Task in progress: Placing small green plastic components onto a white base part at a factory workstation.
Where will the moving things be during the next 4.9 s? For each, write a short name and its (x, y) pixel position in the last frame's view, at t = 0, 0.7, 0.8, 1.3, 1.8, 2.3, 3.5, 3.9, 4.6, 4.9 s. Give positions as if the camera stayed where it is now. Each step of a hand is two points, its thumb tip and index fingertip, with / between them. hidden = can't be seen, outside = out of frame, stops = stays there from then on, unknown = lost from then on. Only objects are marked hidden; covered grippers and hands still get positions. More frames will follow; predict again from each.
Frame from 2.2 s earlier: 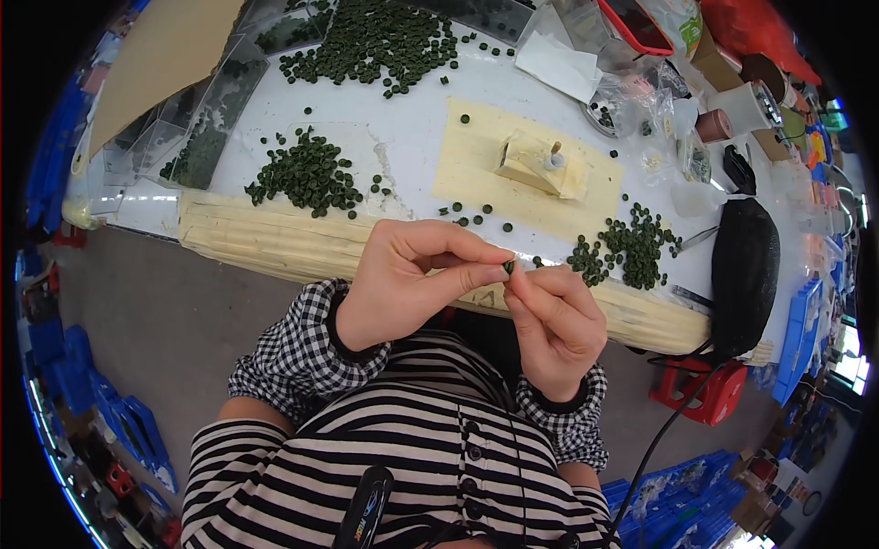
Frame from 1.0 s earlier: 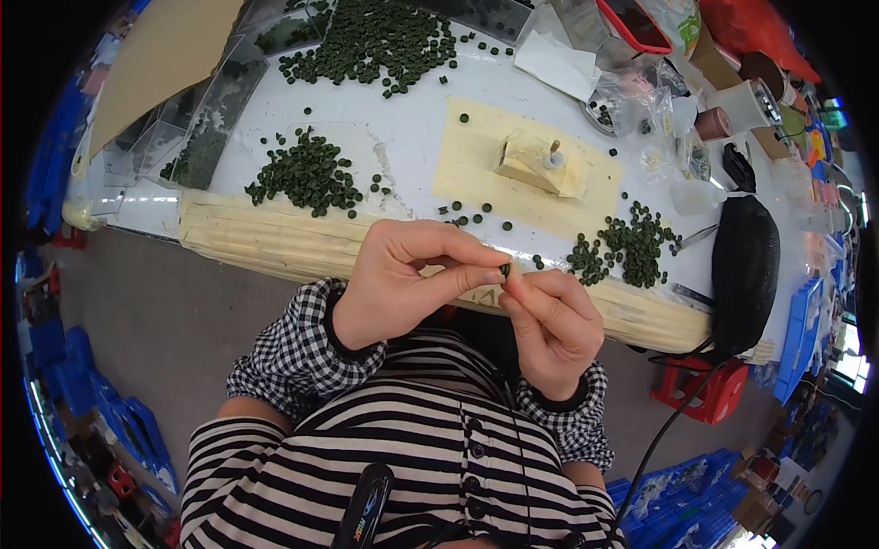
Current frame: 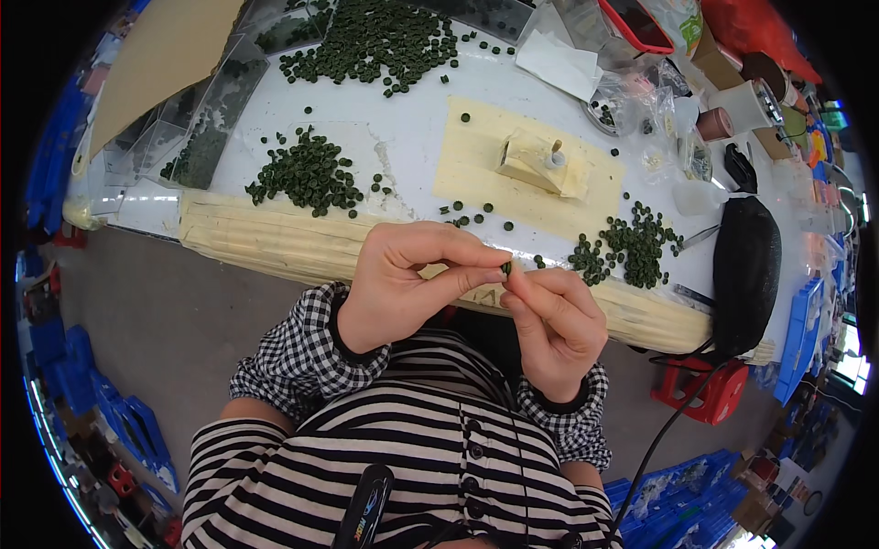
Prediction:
small green plastic component: (505, 268) (503, 264) (500, 257) (495, 249) (489, 242) stops
small green plastic cap: (386, 189) (386, 189) (386, 189) (386, 189) (386, 189) hidden (508, 262) (512, 259) (508, 262) (508, 266)
small green plastic disc: (582, 236) (582, 236) (582, 236) (582, 237) (567, 247) (547, 259) (517, 260) (515, 258) hidden hidden
left hand: (485, 278)/(503, 257) (481, 275)/(496, 255) (479, 270)/(493, 250) (477, 255)/(494, 240) (375, 189)/(379, 176) (434, 221)/(442, 208) (491, 274)/(505, 250) stops
right hand: (507, 295)/(511, 265) (506, 294)/(509, 262) (528, 283)/(534, 254) (586, 247)/(596, 247) (600, 249)/(605, 244) (544, 269)/(546, 245) (513, 277)/(522, 262) (513, 280)/(519, 259) (512, 288)/(516, 264) (512, 292)/(516, 266)

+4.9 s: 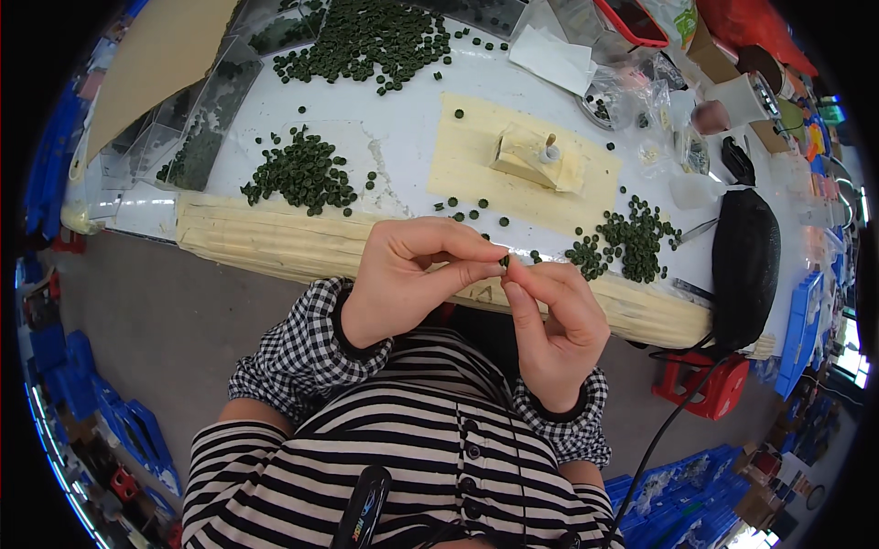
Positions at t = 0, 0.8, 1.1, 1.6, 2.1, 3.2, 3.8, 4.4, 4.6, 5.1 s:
small green plastic cap: (504, 261) (504, 265) (502, 271) (501, 276) (502, 274) (500, 276) (475, 249) (502, 231) stops
left hand: (485, 267)/(501, 251) (484, 273)/(497, 257) (485, 277)/(496, 261) (482, 283)/(495, 264) (477, 285)/(490, 272) (477, 287)/(489, 274) (464, 262)/(470, 247) (445, 215)/(456, 197) (374, 179)/(373, 165) (371, 183)/(369, 174)
right hand: (508, 288)/(512, 262) (506, 294)/(510, 263) (502, 296)/(507, 269) (505, 296)/(509, 273) (501, 299)/(507, 271) (500, 300)/(504, 272) (566, 267)/(573, 257) (542, 263)/(550, 256) (548, 259)/(555, 251) (544, 262)/(550, 241)

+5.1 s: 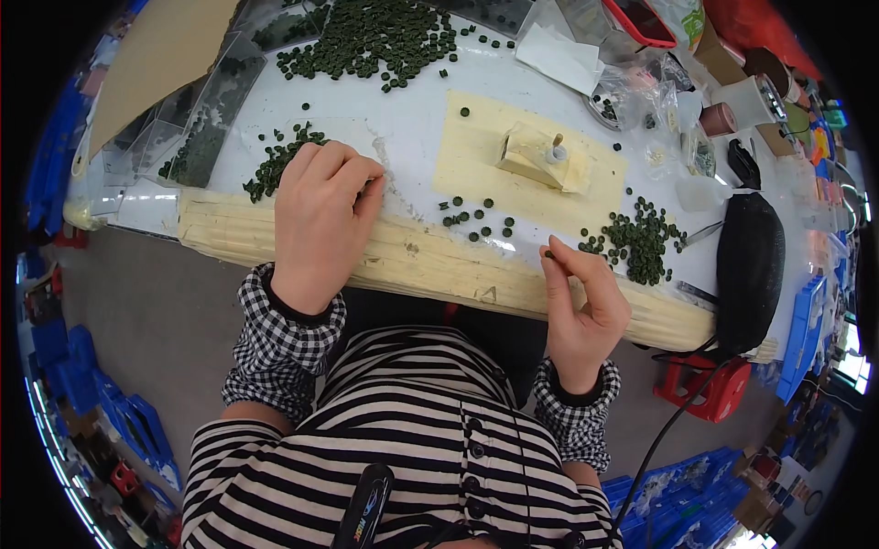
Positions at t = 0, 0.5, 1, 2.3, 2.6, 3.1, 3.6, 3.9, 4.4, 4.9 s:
small green plastic cap: hidden (498, 262) (505, 259) (509, 255) (508, 256) (512, 261) (511, 264) (514, 267) (513, 271) (512, 274)
small green plastic disc: (548, 253) (535, 262) (524, 268) (512, 255) hidden hidden hidden hidden hidden hidden
left hand: (375, 181)/(373, 173) (485, 267)/(503, 250) (490, 268)/(510, 248) (489, 268)/(503, 249) (490, 266)/(501, 245) (492, 272)/(506, 252) (490, 270)/(504, 253) (493, 272)/(504, 254) (488, 281)/(500, 266) (488, 285)/(500, 268)
right hand: (548, 262)/(555, 241) (534, 276)/(535, 250) (517, 283)/(530, 267) (514, 285)/(517, 258) (514, 287)/(517, 259) (514, 290)/(518, 262) stops

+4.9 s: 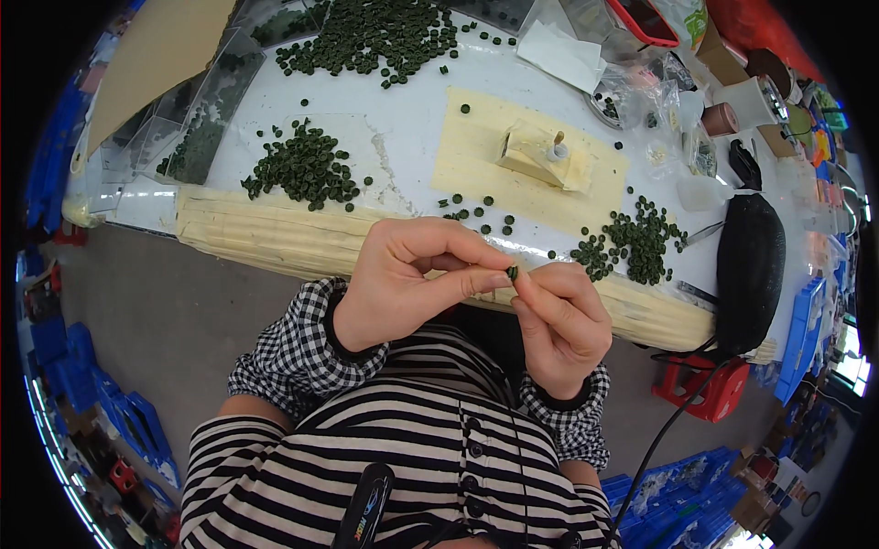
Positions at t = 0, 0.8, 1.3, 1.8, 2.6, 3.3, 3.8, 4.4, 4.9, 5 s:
small green plastic cap: (512, 273) (474, 246) (453, 232) hidden hidden hidden hidden hidden hidden hidden
small green plastic cap: (368, 180) (368, 180) (367, 180) (459, 223) (505, 258) (512, 265) stops
small green plastic disc: hidden hidden hidden (540, 260) (526, 268) (523, 262) (519, 263) (515, 263) hidden hidden
left hand: (487, 284)/(500, 267) (446, 242)/(459, 228) (358, 183)/(356, 173) (446, 236)/(453, 215) (488, 267)/(506, 247) (495, 275)/(509, 251) (494, 278)/(505, 256) (493, 275)/(507, 252) (493, 268)/(509, 247) (491, 268)/(510, 248)
right hand: (508, 296)/(515, 270) (571, 242)/(579, 237) (566, 251)/(574, 247) (536, 272)/(542, 244) (522, 281)/(534, 262) (520, 276)/(531, 263) (516, 279)/(526, 263) (520, 284)/(525, 264) stops

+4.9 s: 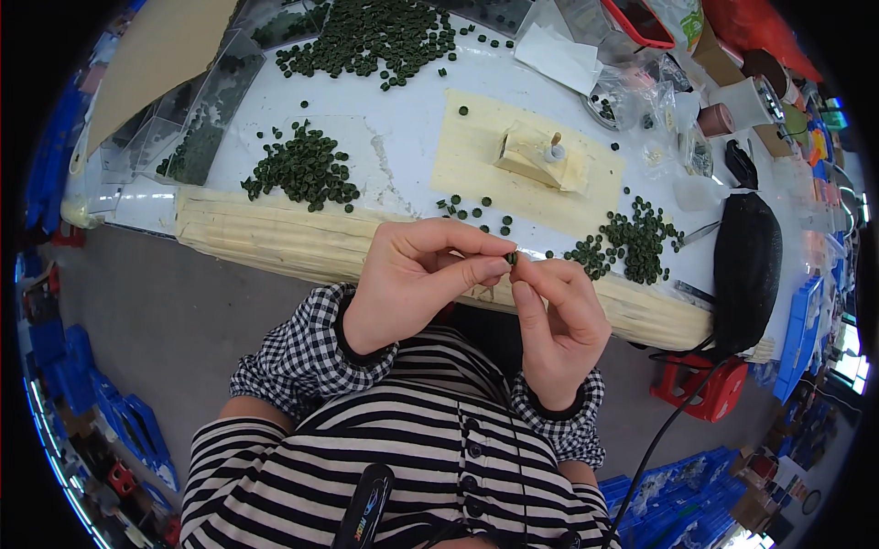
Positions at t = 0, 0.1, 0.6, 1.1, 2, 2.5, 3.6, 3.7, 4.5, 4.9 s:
small green plastic cap: (511, 258) (511, 258) (514, 261) (512, 263) (511, 267) (509, 276) (508, 270) (490, 246) (487, 229) (485, 220)
left hand: (491, 268)/(507, 247) (489, 268)/(507, 247) (493, 272)/(511, 251) (487, 270)/(505, 253) (484, 278)/(499, 261) (486, 284)/(500, 270) (485, 277)/(498, 263) (470, 255)/(481, 242) (476, 217)/(493, 202) (347, 213)/(353, 196)
right hand: (514, 286)/(519, 260) (513, 287)/(518, 260) (513, 287)/(522, 261) (511, 291)/(517, 263) (512, 294)/(517, 267) (507, 301)/(514, 273) (512, 293)/(518, 266) (552, 274)/(562, 254) (553, 263)/(560, 260) (558, 260)/(562, 246)

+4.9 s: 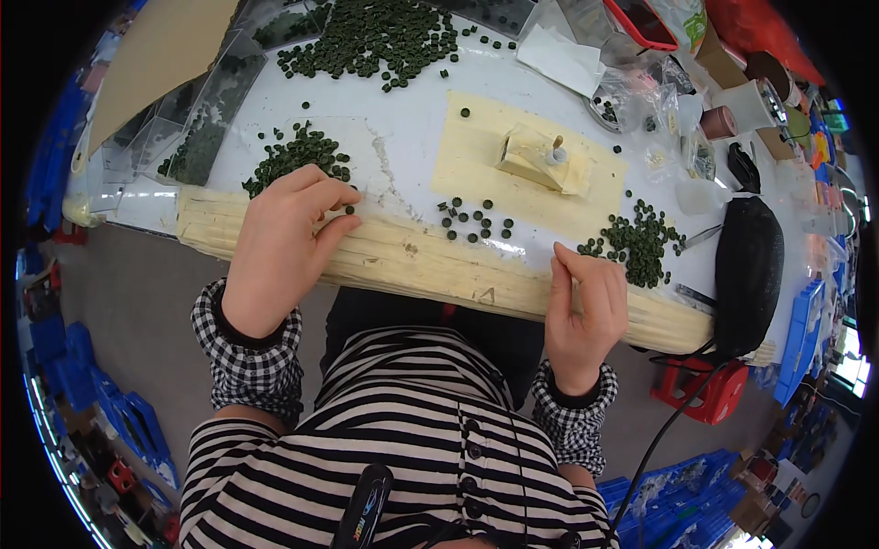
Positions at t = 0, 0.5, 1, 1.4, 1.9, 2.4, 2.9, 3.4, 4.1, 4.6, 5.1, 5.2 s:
small green plastic cap: (349, 210) (399, 225) (456, 243) (505, 260) (513, 272) (517, 268) (514, 263) (514, 265) (515, 264) (516, 268) stops
small green plastic disc: hidden (546, 262) (536, 267) (531, 268) (521, 268) (521, 265) hidden hidden hidden hidden hidden hidden
left hand: (349, 214)/(354, 198) (363, 212)/(365, 201) (475, 265)/(486, 240) (490, 260)/(513, 244) (494, 280)/(512, 258) (492, 280)/(508, 260) (494, 274)/(505, 254) (494, 273)/(510, 250) (495, 272)/(509, 251) (492, 276)/(509, 256) (486, 276)/(506, 262) (486, 275)/(506, 263)
right hand: (560, 263)/(563, 249) (548, 268)/(554, 250) (532, 281)/(536, 263) (529, 284)/(534, 266) (517, 283)/(527, 267) (519, 278)/(532, 269) (519, 282)/(527, 265) (514, 292)/(523, 262) (512, 292)/(524, 264) (511, 296)/(522, 266) stops

